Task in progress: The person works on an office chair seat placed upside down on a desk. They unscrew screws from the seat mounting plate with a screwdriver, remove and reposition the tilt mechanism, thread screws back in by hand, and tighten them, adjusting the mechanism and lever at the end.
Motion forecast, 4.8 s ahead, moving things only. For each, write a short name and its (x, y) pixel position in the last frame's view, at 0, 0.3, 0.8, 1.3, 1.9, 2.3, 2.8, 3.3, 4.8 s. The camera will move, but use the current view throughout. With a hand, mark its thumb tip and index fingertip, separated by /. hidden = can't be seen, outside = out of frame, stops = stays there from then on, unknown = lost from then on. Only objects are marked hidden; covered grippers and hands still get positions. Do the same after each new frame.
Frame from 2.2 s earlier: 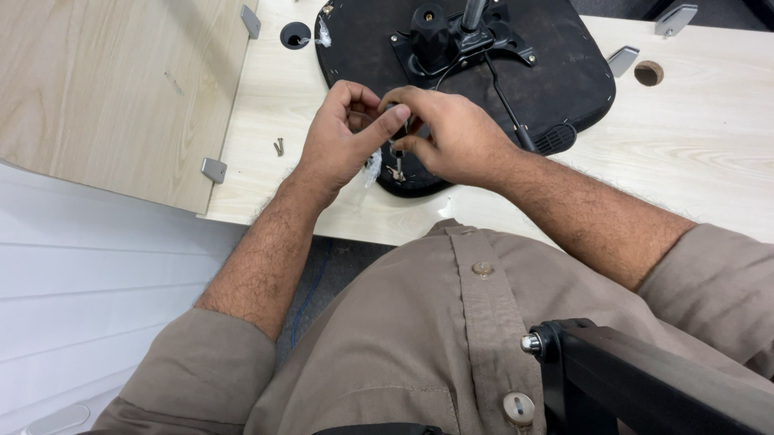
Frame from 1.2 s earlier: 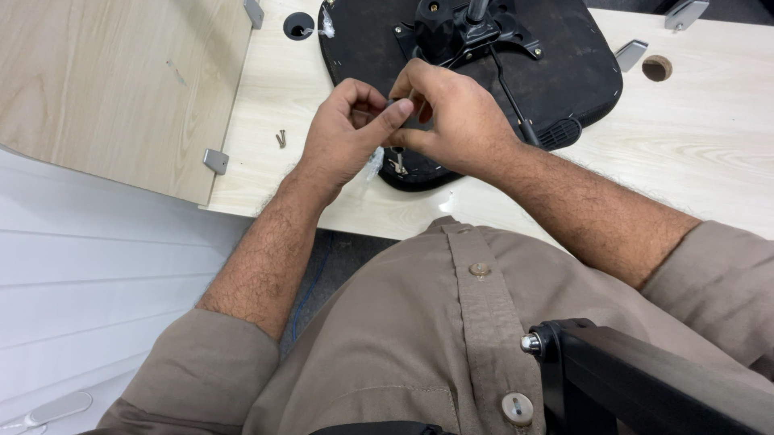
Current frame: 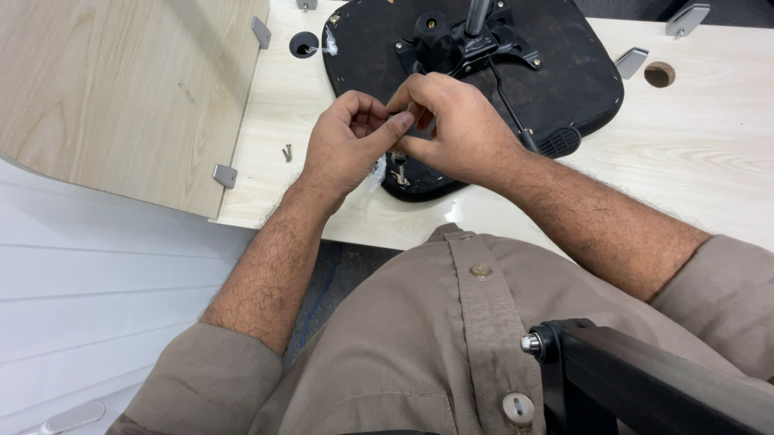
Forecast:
left hand: (405, 119)/(389, 116) (399, 116)/(383, 103) (398, 114)/(382, 96) (399, 116)/(385, 105) (403, 117)/(385, 112) (402, 117)/(383, 109) (399, 108)/(381, 110) (401, 113)/(386, 113) (404, 116)/(391, 113)

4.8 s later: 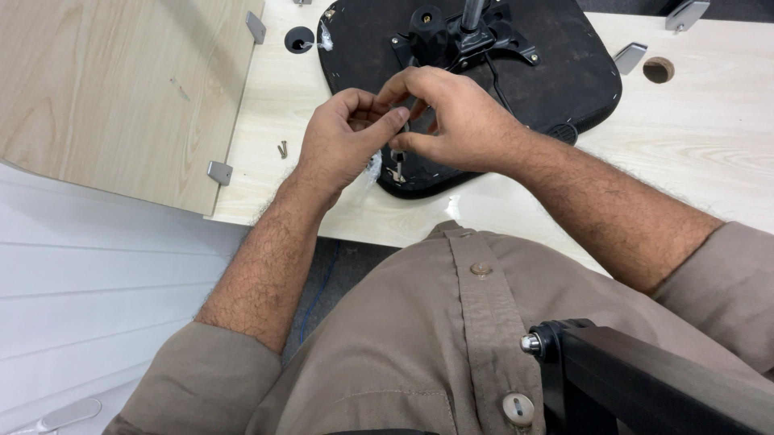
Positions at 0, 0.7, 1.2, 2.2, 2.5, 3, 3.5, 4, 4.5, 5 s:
left hand: (400, 113)/(386, 110) (393, 104)/(377, 96) (396, 108)/(378, 95) (402, 114)/(383, 103) (399, 107)/(373, 87) (403, 115)/(379, 97) (408, 120)/(385, 107) (409, 116)/(381, 86) (401, 121)/(385, 91) (408, 128)/(383, 99)

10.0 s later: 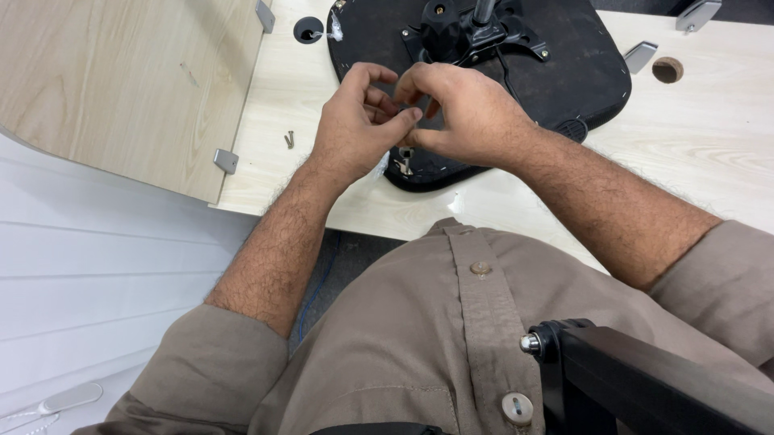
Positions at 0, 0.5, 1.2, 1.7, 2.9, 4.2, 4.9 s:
right hand: (406, 136)/(405, 104) (410, 142)/(405, 107) (410, 145)/(411, 115) (413, 145)/(419, 115) (413, 141)/(402, 109) (406, 150)/(412, 112) (414, 136)/(397, 116)

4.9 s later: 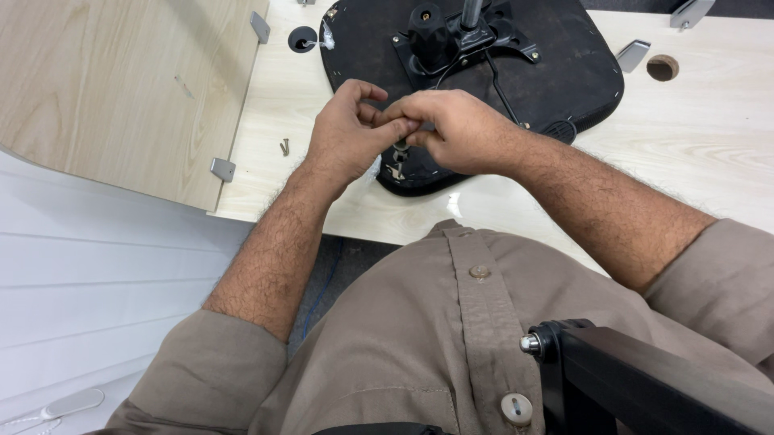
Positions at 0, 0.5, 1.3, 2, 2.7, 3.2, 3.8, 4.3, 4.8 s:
black-handled screwdriver: (400, 134) (398, 134) (406, 130) (445, 118) (531, 71) (578, 113) (570, 120) (554, 151) (537, 156)
black office chair seat with tilt mechanism: (467, 74) (467, 74) (467, 74) (467, 74) (467, 74) (463, 76) (452, 74) (460, 81) (448, 81)
metal screw: (282, 149) (282, 149) (282, 149) (280, 152) hidden hidden hidden (439, 156) (431, 160)
left hand: (408, 123)/(381, 97) (402, 122)/(382, 92) (352, 144)/(346, 143) (292, 185)/(278, 159) (296, 199)/(299, 196) (332, 184)/(334, 181) (365, 166)/(367, 162) (432, 163)/(433, 160) (427, 167)/(429, 166)
right hand: (405, 142)/(388, 122) (395, 149)/(393, 116) (396, 151)/(403, 115) (432, 134)/(441, 101) (515, 76)/(528, 49) (560, 126)/(575, 105) (554, 135)/(560, 118) (540, 166)/(546, 149) (521, 172)/(527, 154)

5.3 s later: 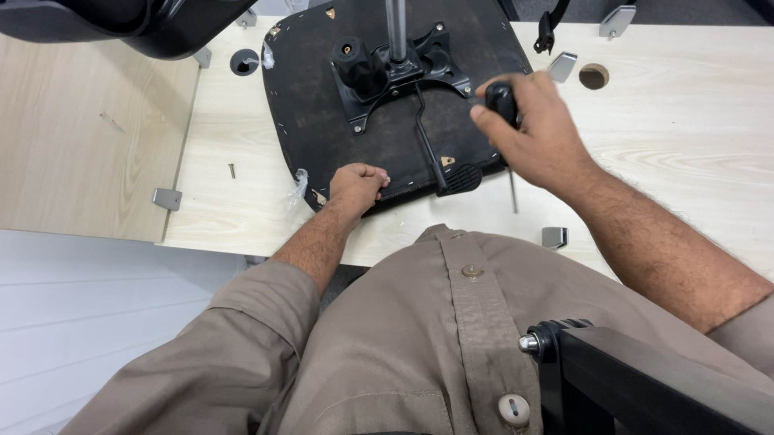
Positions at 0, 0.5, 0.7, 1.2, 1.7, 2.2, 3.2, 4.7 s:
black-handled screwdriver: (504, 123) (435, 132) (426, 140) (412, 140) (412, 142) (403, 151) (400, 141) (401, 139)
left hand: (383, 178)/(387, 179) (383, 180)/(388, 180) (384, 183)/(387, 181) (382, 182)/(387, 181) (385, 184)/(388, 182) (377, 147)/(376, 160) (410, 126)/(390, 118) (410, 124)/(390, 119)
right hand: (480, 114)/(488, 100) (424, 133)/(432, 112) (413, 148)/(420, 124) (403, 148)/(408, 125) (402, 153)/(406, 128) (387, 174)/(403, 142) (389, 164)/(406, 132) (404, 141)/(396, 120)

